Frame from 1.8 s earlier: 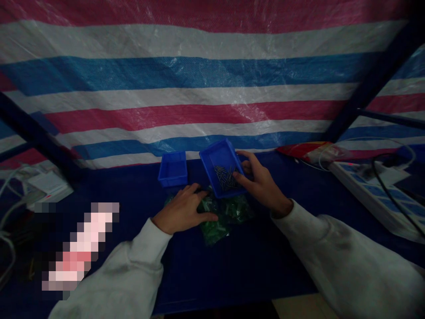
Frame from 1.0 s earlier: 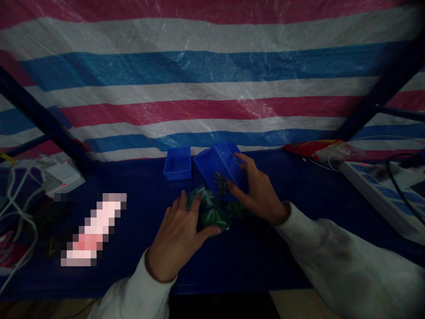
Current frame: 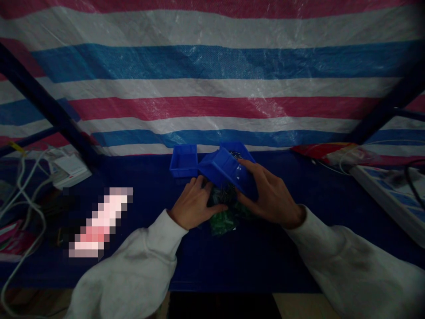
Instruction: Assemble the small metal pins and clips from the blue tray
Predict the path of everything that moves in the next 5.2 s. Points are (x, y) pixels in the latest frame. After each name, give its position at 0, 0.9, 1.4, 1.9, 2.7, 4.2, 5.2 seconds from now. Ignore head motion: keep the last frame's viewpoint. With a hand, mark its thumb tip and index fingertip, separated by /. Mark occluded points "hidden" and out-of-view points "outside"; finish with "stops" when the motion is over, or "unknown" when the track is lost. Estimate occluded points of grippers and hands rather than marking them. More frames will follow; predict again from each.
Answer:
blue plastic tray: (226, 171) (227, 171) (235, 164) (230, 135) (218, 144) (218, 159) (218, 159)
left hand: (230, 208)/(220, 183) (230, 208)/(225, 190) (227, 203)/(229, 190) (223, 178)/(226, 161) (210, 162)/(207, 161) (200, 170)/(206, 166) (203, 172)/(205, 169)
right hand: (238, 190)/(238, 161) (243, 188)/(242, 161) (250, 182)/(255, 154) unknown

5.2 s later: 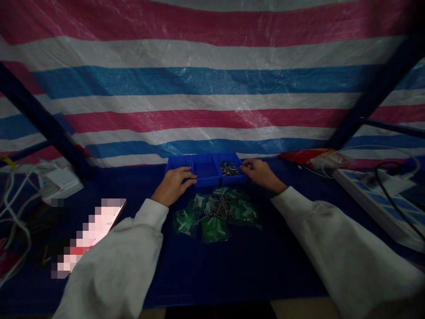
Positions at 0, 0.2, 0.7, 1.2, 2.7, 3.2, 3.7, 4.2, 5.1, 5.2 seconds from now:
blue plastic tray: (229, 167) (230, 167) (229, 167) (230, 167) (229, 161) (224, 168) (227, 173) (217, 173) stops
large bunch of metal pins: (228, 168) (229, 168) (229, 168) (229, 168) (229, 165) (224, 172) (228, 177) (219, 185) (213, 193) (212, 197)
left hand: (196, 181)/(198, 177) (197, 181)/(199, 180) (196, 180)/(199, 179) (195, 181)/(199, 174) (211, 175)/(214, 165) (214, 178)/(203, 160) (218, 185)/(210, 159) (225, 203)/(228, 179) (213, 199)/(216, 195) (207, 200)/(214, 196)
right hand: (242, 167)/(242, 168) (242, 167)/(242, 168) (241, 168)/(242, 168) (242, 168)/(242, 168) (245, 159)/(244, 160) (236, 166)/(238, 162) (234, 174)/(237, 156) (226, 183)/(230, 158) (223, 184)/(230, 157) (222, 186)/(229, 158)

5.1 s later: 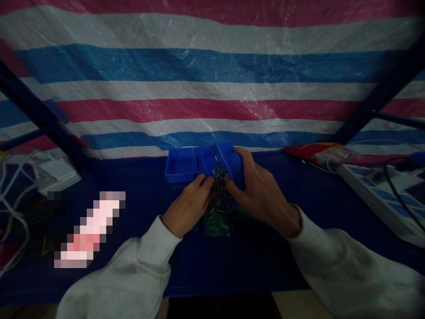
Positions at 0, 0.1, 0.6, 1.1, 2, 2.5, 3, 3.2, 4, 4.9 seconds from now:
blue plastic tray: (222, 166) (222, 166) (230, 163) (235, 162) (246, 160) (240, 160) (236, 161) (234, 160) (234, 156) (234, 156)
large bunch of metal pins: (218, 187) (217, 191) (222, 197) (219, 202) stops
small green bag of parts: hidden hidden hidden hidden hidden hidden hidden (191, 195) (185, 203) (214, 174)
left hand: (215, 193)/(219, 189) (210, 194)/(217, 190) (229, 236)/(218, 179) (231, 235)/(219, 187) (251, 239)/(246, 201) (218, 199)/(226, 188) (206, 187)/(211, 183) (202, 202)/(201, 194) (188, 218)/(191, 187) (211, 175)/(209, 185)
right hand: (227, 178)/(235, 149) (226, 179)/(234, 150) (232, 177)/(241, 147) (240, 177)/(244, 144) (252, 173)/(252, 141) unknown

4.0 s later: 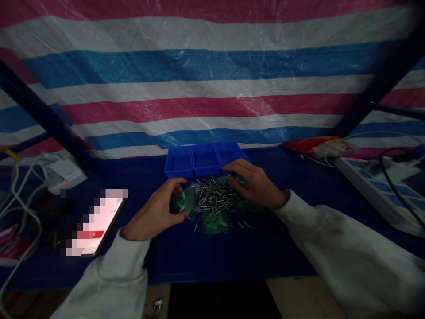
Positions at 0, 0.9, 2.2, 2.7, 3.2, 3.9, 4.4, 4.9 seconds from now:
small green bag of parts: (184, 198) (209, 171) (214, 177) (214, 176) (213, 173) (213, 176) (200, 165) (198, 164)
left hand: (186, 212)/(189, 183) (206, 170)/(206, 180) (207, 178)/(209, 176) (210, 180)/(210, 167) (206, 174)/(207, 178) (208, 176)/(205, 183) (196, 168)/(193, 154) (198, 169)/(200, 165)
right hand: (229, 179)/(220, 171) (215, 175)/(216, 178) (223, 175)/(217, 173) (221, 180)/(220, 176) (219, 181)/(219, 172) (222, 176)/(219, 174) (207, 163)/(206, 155) (206, 164)/(202, 166)

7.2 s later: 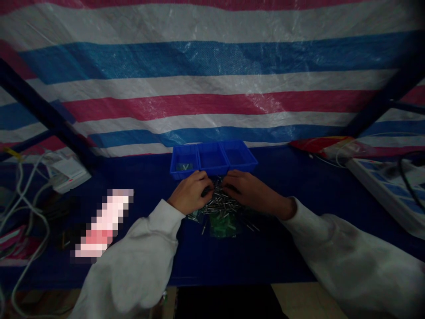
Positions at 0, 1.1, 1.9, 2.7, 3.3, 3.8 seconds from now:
small metal pin: hidden (220, 180) (221, 178) (220, 179) (220, 178) (224, 169)
left hand: (212, 191)/(213, 191) (216, 184)/(218, 181) (219, 181)/(219, 178) (216, 185)/(220, 183) (217, 180)/(218, 177) (213, 180)/(216, 173)
right hand: (225, 188)/(223, 190) (224, 187)/(223, 191) (224, 183)/(221, 184) (223, 183)/(222, 184) (225, 180)/(224, 184) (233, 170)/(232, 173)

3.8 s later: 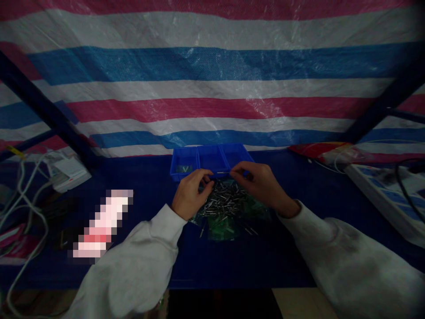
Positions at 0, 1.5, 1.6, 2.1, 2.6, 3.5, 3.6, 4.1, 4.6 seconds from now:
small metal pin: (223, 172) (244, 163) (244, 163) (244, 163) (244, 163) (244, 163) (244, 163) hidden hidden
small metal pin: hidden hidden hidden (221, 186) (219, 183) (221, 181) (221, 181) (239, 163) (240, 161)
left hand: (212, 183)/(215, 176) (214, 184)/(214, 186) (215, 184)/(215, 187) (217, 189)/(221, 185) (221, 187)/(224, 186) (218, 186)/(221, 182) (219, 187)/(220, 180) (211, 180)/(210, 175) (209, 181)/(212, 183)
right hand: (232, 173)/(231, 176) (222, 188)/(219, 186) (222, 189)/(219, 188) (221, 188)/(224, 194) (222, 189)/(219, 189) (223, 185)/(222, 186) (223, 186)/(221, 187) (238, 166)/(240, 168) (229, 185)/(226, 185)

